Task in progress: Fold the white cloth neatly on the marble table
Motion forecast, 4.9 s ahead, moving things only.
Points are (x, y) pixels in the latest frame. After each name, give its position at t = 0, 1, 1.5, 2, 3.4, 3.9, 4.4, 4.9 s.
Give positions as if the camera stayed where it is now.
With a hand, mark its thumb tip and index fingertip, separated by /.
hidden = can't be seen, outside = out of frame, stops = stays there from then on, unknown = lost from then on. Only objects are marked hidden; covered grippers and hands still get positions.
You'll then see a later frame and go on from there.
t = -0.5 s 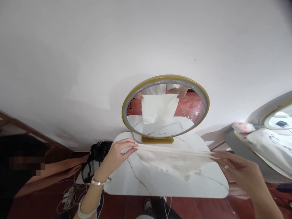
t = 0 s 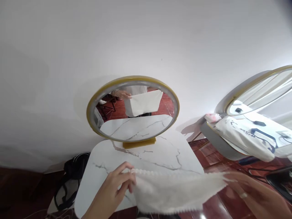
white cloth with scalloped edges: (176, 191) (174, 157) (174, 156) (173, 149) (172, 164) (150, 171) (143, 170) (122, 177)
left hand: (132, 175)/(136, 185) (162, 141)/(157, 138) (167, 154)/(165, 145) (168, 146)/(165, 138) (161, 154)/(161, 144) (142, 156)/(140, 147) (155, 153)/(156, 144) (138, 157)/(138, 147)
right hand: (228, 178)/(223, 171) (165, 139)/(163, 134) (174, 147)/(173, 139) (173, 135)/(173, 131) (179, 174)/(177, 161) (156, 201)/(150, 179) (147, 203)/(143, 180) (123, 215)/(122, 187)

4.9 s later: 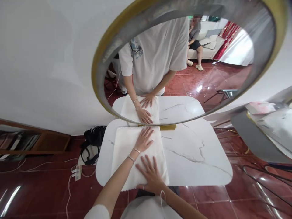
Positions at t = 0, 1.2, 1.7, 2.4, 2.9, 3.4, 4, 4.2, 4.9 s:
white cloth with scalloped edges: (137, 157) (125, 152) (130, 168) (148, 158) (148, 160) (149, 161) stops
left hand: (153, 140)/(154, 130) (117, 140)/(111, 133) (126, 171)/(121, 160) (142, 154)/(142, 146) (142, 157)/(142, 148) stops
right hand: (138, 188)/(137, 166) (125, 138)/(123, 135) (134, 177)/(130, 164) (149, 160)/(148, 152) stops

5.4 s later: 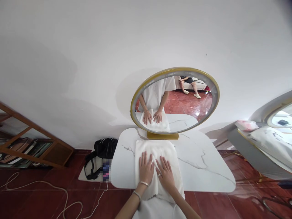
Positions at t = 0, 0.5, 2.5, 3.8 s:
white cloth with scalloped edges: (158, 168) (158, 168) (175, 147) (144, 114)

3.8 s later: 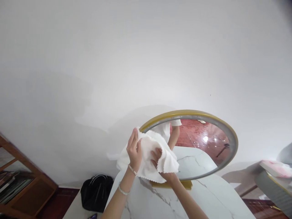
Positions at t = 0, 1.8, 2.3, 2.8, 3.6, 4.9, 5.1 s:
white cloth with scalloped edges: (148, 157) (194, 128) (171, 183) (188, 130) (186, 181) (183, 199) (183, 205)
left hand: (140, 141)/(137, 131) (176, 118)/(180, 105) (156, 181)/(155, 177) (175, 118)/(168, 107) (178, 172)/(182, 170) (168, 209)/(170, 205) outside

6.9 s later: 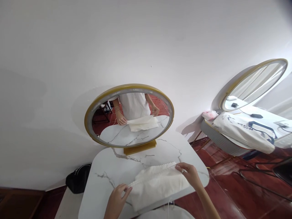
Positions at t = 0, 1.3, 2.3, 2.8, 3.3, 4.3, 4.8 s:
white cloth with scalloped edges: (156, 186) (198, 177) (177, 165) (172, 157) (175, 160) (175, 150) (178, 158)
left hand: (132, 186)/(129, 195) (153, 182)/(156, 188) (159, 148)/(154, 142) (161, 143)/(160, 140) (170, 159)/(169, 149) (172, 156)/(169, 146) (175, 166)/(172, 154)

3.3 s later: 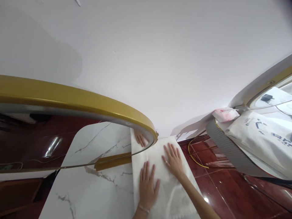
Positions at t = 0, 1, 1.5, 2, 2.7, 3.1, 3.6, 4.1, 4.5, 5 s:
white cloth with scalloped edges: (162, 181) (164, 167) (166, 180) (157, 197) (149, 200) (131, 202) (127, 202) (105, 208) (85, 217) (88, 190)
left hand: (156, 178)/(155, 165) (159, 173)/(156, 160) (160, 189)/(157, 175) (143, 197)/(141, 184) (142, 174)/(141, 162) (127, 174)/(125, 162) (139, 171)/(142, 159) (125, 178)/(126, 164) (96, 186)/(96, 173) (95, 168)/(97, 158)
right hand: (163, 156)/(164, 146) (172, 163)/(173, 151) (173, 184)/(175, 168) (163, 202)/(165, 186) outside/(149, 209) outside outside outside (97, 199)/(96, 185) (95, 168)/(99, 158)

